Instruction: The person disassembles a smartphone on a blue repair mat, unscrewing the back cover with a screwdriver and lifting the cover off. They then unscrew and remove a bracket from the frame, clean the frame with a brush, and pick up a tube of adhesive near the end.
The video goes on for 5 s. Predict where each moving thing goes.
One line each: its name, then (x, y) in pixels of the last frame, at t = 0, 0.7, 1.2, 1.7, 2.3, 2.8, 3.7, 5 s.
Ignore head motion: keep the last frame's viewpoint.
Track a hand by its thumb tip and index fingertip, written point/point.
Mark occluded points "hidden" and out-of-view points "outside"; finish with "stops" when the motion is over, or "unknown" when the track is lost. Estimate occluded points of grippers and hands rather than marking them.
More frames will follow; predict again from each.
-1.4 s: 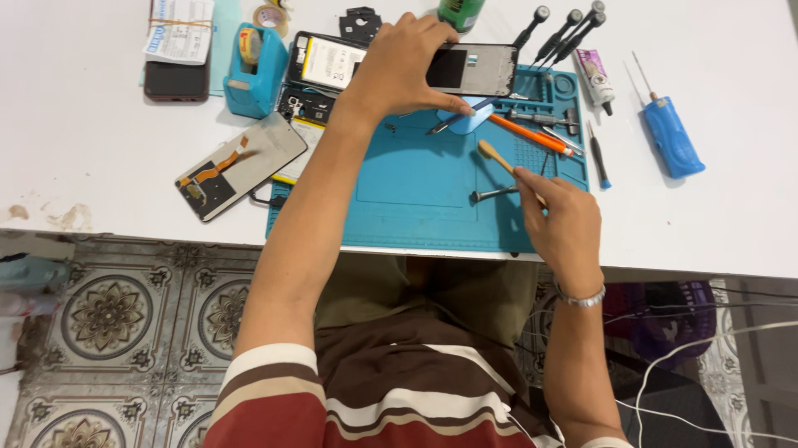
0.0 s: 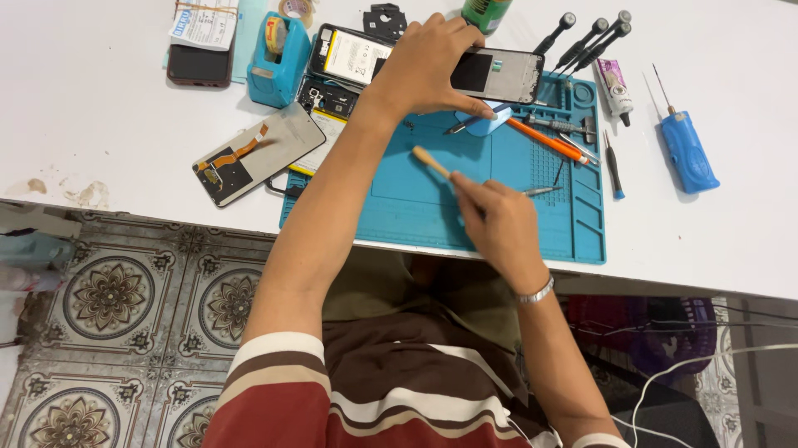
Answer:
phone mid-frame: (481, 73) (476, 70) (480, 71) (479, 70) (434, 144) (420, 187) stops
wooden brush: (449, 177) (417, 200) (411, 186) (417, 192) (526, 192) (522, 164) (519, 162) (550, 161)
phone screen with orange flex cable: (259, 154) (259, 154) (259, 154) (259, 154) (259, 154) (259, 154) (259, 152) (499, 166)
small silver screwdriver: (530, 192) (530, 192) (530, 192) (530, 192) (530, 192) (528, 169) stops
left hand: (487, 122)/(475, 44) (486, 119)/(474, 43) (484, 119)/(472, 43) (484, 121)/(473, 43) (438, 201)/(423, 110) (437, 228)/(417, 157) (272, 185)/(228, 141) (492, 217)/(476, 163)
right hand: (457, 194)/(451, 176) (433, 214)/(424, 199) (424, 194)/(416, 180) (432, 200)/(421, 183) (511, 218)/(524, 187) (525, 180)/(532, 174) (513, 178)/(527, 160) (502, 199)/(476, 163)

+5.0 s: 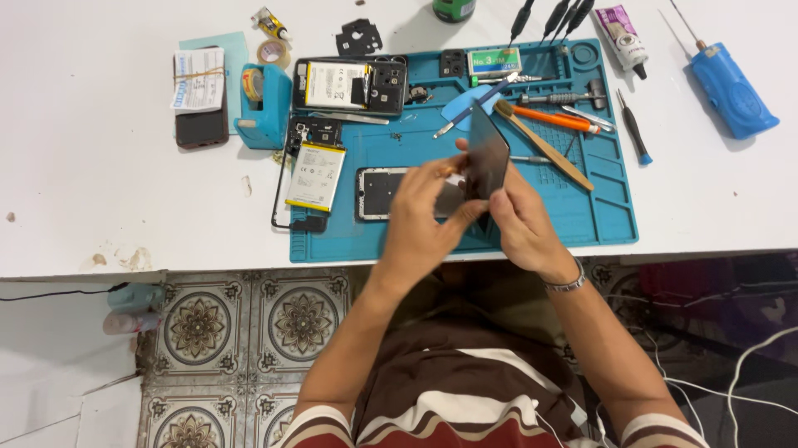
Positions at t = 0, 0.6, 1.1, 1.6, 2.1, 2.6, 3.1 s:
phone screen with orange flex cable: (486, 159) (429, 198) (307, 170) (294, 165) (296, 162) (305, 160) (305, 160)
purple and white adhesive tube: (622, 39) (622, 39) (622, 39) (622, 39) (636, 37) (620, 104) (550, 124)
left hand: (494, 212)/(467, 158) (412, 237)/(382, 151) (323, 206)/(264, 167) (312, 184)/(254, 175) (310, 182)/(260, 176) (315, 184)/(278, 165) (358, 138)/(321, 105)
right hand: (499, 192)/(470, 156) (407, 173)/(402, 168) (506, 139)/(512, 127) (604, 67)/(644, 37) (643, 55)/(659, 51) (619, 156)/(588, 136) (570, 157)/(579, 154)

